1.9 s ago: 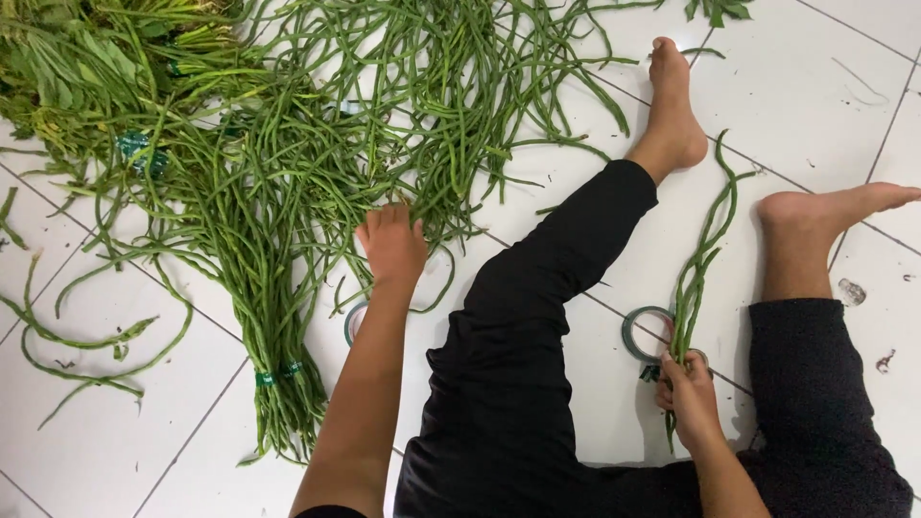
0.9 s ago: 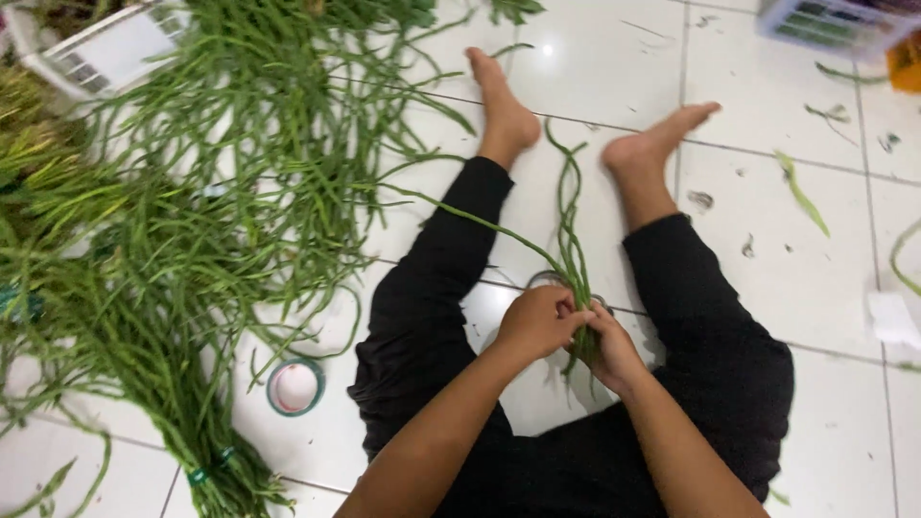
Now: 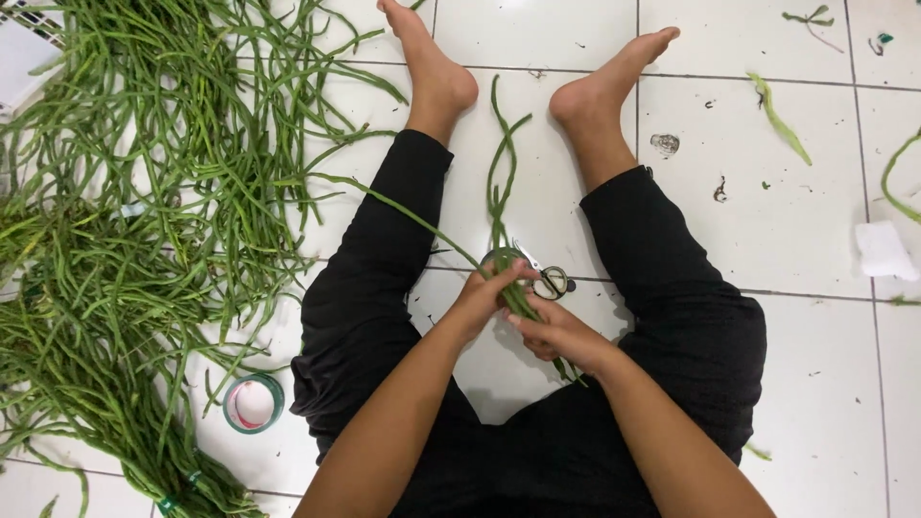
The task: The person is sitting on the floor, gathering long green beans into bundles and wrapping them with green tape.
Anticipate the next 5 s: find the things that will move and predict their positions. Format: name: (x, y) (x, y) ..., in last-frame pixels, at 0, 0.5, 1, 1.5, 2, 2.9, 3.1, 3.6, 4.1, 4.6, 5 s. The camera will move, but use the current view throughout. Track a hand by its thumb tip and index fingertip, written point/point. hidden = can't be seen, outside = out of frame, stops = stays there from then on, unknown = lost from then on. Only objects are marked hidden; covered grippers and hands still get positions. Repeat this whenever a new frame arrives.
bunch of long green beans: (501, 245) (472, 245) (532, 219) (523, 222) (529, 222) (526, 219) (517, 222) (514, 231) (490, 235) (449, 240) (471, 186)
left hand: (522, 260)/(525, 266) (413, 144)/(429, 153) (517, 134)/(470, 121) (414, 249)/(415, 240) (264, 258)/(227, 252) (318, 308)/(330, 304) (471, 316)/(471, 314) (533, 324)/(526, 327) (500, 251)/(520, 262) (393, 153)/(404, 161) (399, 40)/(398, 30)
right hand: (516, 319)/(503, 314) (520, 323)/(508, 328) (540, 277)/(535, 272) (526, 291)/(527, 278) (537, 292)/(537, 282) (533, 286)/(531, 285) (535, 281)/(531, 287) (537, 277)/(526, 282) (505, 319)/(497, 311) (512, 324)/(502, 326) (524, 294)/(521, 280)

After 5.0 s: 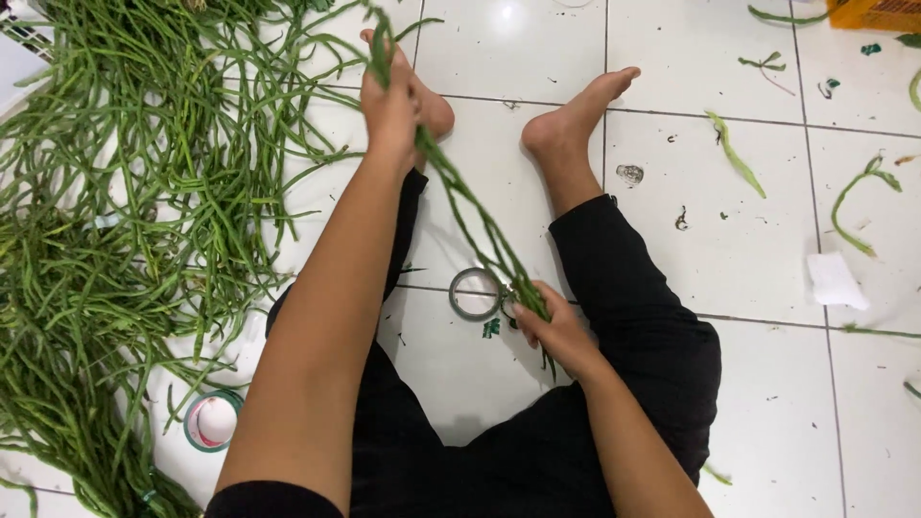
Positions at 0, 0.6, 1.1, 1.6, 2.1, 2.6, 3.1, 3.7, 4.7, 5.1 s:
bunch of long green beans: (463, 201) (511, 209) (499, 207) (488, 204) (481, 211) (480, 206) (482, 208) (475, 206) (492, 211) (489, 212)
roll of green tape: (476, 294) (476, 294) (476, 294) (496, 293) (496, 313) (490, 323) (490, 307) (494, 292) (499, 304) (499, 307)
left hand: (396, 57)/(395, 47) (492, 295)/(477, 287) (518, 302)/(519, 309) (481, 282)/(488, 288) (470, 293)/(475, 299) (468, 278)/(466, 289) (481, 289)/(480, 282) (485, 276)/(490, 274) (482, 281)/(484, 299) (488, 280)/(488, 283)
right hand: (514, 310)/(511, 296) (523, 281)/(513, 275) (508, 286)/(505, 274) (520, 302)/(521, 285) (515, 309)/(519, 297) (505, 316)/(514, 306) (500, 312)/(508, 299) (488, 301)/(499, 295) (503, 304)/(500, 298) (503, 302)/(499, 295)

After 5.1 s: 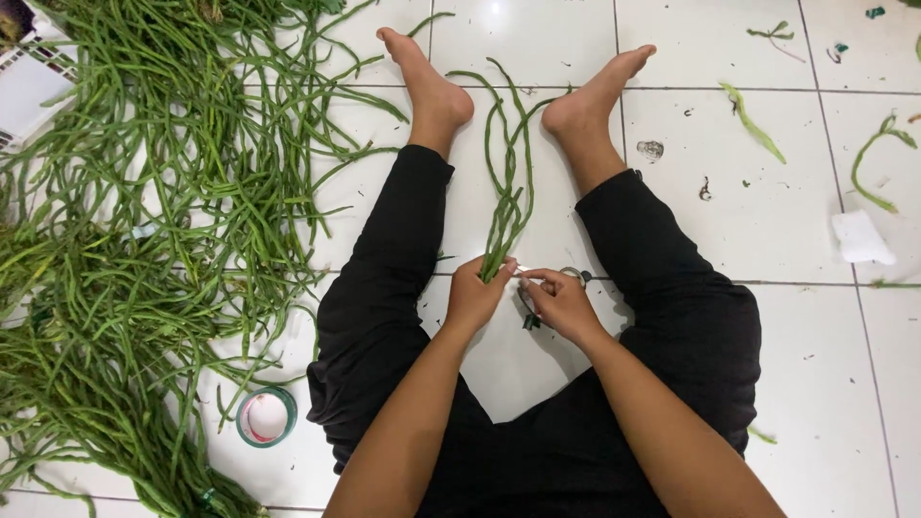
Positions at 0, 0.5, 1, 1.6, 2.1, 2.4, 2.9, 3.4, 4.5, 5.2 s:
bunch of long green beans: (509, 199) (511, 196) (511, 190) (510, 198) (513, 195) (517, 194) (518, 195) (529, 195) (531, 194) (540, 204)
roll of green tape: (525, 291) (526, 293) (527, 288) (534, 290) (533, 291) (531, 292) (538, 304) stops
left hand: (513, 265)/(513, 268) (522, 281)/(515, 281) (507, 272)/(509, 282) (487, 270)/(493, 284) (497, 262)/(512, 273) (502, 266)/(515, 275) (509, 269)/(509, 265) (509, 280)/(511, 266) (506, 259)/(508, 286) (494, 256)/(512, 273)
right hand: (528, 286)/(523, 281) (523, 283)/(518, 281) (517, 287)/(516, 267) (540, 283)/(533, 287) (537, 284)/(529, 286) (534, 286)/(528, 290) (536, 287)/(529, 292) (548, 266)/(545, 269) (555, 264)/(550, 267) (546, 264)/(541, 267)

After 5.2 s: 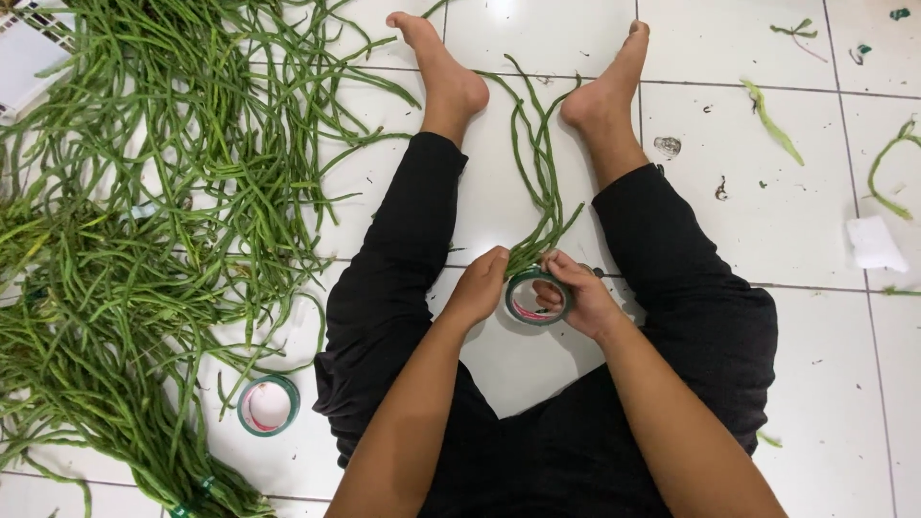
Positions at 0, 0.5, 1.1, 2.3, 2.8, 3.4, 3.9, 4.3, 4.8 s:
bunch of long green beans: (547, 199) (550, 197) (542, 195) (536, 189) (533, 190) (529, 175) (534, 170) (538, 180) (532, 180)
roll of green tape: (538, 296) (546, 301) (537, 301) (529, 295) (522, 283) (499, 235) (521, 233) (551, 265) (536, 280)
left hand: (499, 251)/(516, 268) (511, 261)/(509, 274) (509, 265)/(520, 281) (508, 253)/(514, 263) (497, 256)/(511, 263) (520, 259)/(523, 253) (514, 265)/(510, 265) (514, 255)/(523, 266) (523, 252)/(523, 260)
right hand: (551, 260)/(546, 263) (542, 269)/(537, 275) (528, 273)/(521, 278) (517, 277)/(516, 271) (514, 275)/(517, 268) (527, 237)/(535, 220) (529, 233)/(533, 254) (555, 273)/(556, 274) (531, 271)/(529, 267)

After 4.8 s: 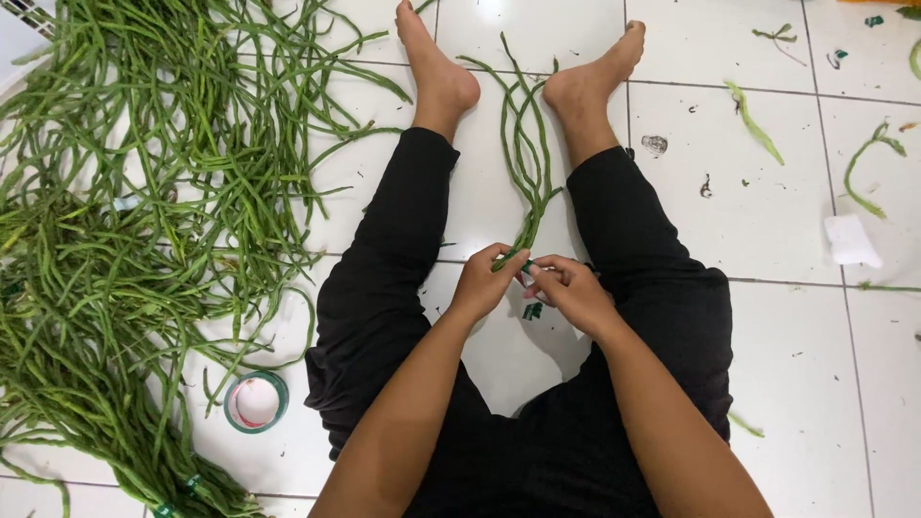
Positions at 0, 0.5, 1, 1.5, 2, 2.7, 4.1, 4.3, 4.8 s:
roll of green tape: (535, 281) (531, 280) (532, 285) (527, 283) (523, 284) (520, 292) (515, 306) (518, 307) (519, 312)
small black-handled scissors: (579, 273) (579, 273) (579, 273) (579, 273) (579, 273) (579, 273) (566, 277) (559, 277) (552, 275)
left hand: (524, 253)/(522, 260) (516, 250)/(517, 264) (515, 260)/(512, 259) (516, 256)/(508, 257) (516, 254)/(512, 251) (510, 260)/(505, 251) (506, 263)/(512, 268) (511, 265)/(515, 268) (512, 269)/(515, 273)
right hand: (531, 271)/(528, 268) (531, 276)/(524, 270) (528, 280)/(523, 273) (522, 275)/(515, 267) (522, 276)/(516, 270) (540, 264)/(531, 261) (565, 286)/(573, 279) (558, 282)/(565, 275) (558, 281)/(561, 277)

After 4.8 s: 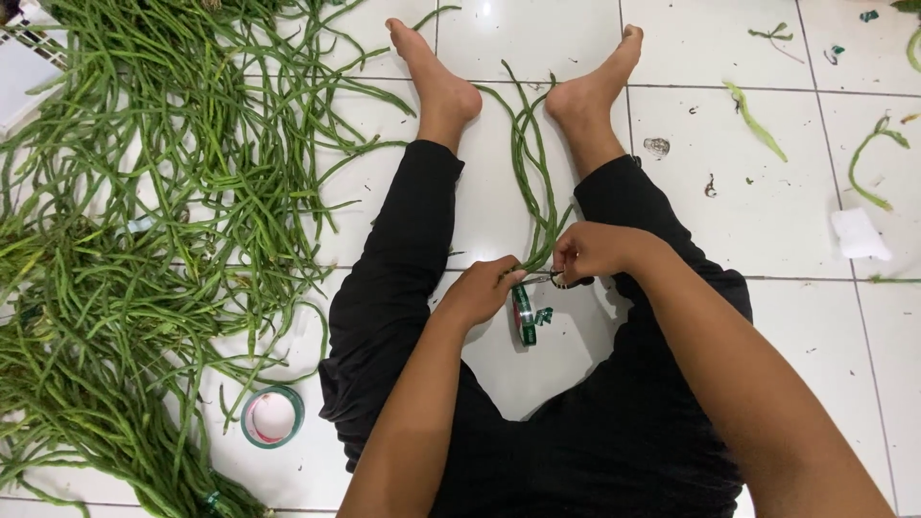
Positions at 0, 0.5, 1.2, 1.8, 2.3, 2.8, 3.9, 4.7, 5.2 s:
bunch of long green beans: (540, 194) (535, 190) (535, 189) (534, 186) (530, 183) (507, 194) (106, 451) (92, 466) (77, 447)
roll of green tape: (524, 314) (523, 315) (521, 303) (528, 292) (538, 293) (547, 296) (62, 432) (281, 454) (416, 357)
small black-handled scissors: (555, 276) (569, 269) (572, 254) stops
left hand: (516, 271)/(519, 275) (500, 276)/(507, 260) (505, 269)/(504, 259) (511, 270)/(506, 254) (505, 254)/(505, 246) (488, 261)/(504, 272) outside (178, 459)/outside (174, 421)/(119, 419)
right hand: (562, 281)/(565, 277) (575, 272)/(573, 267) (523, 296)/(527, 270) (524, 288)/(523, 266) (532, 274)/(524, 272) (541, 274)/(536, 271) (72, 428)/(88, 411) (314, 442)/(299, 445) (440, 352)/(431, 348)

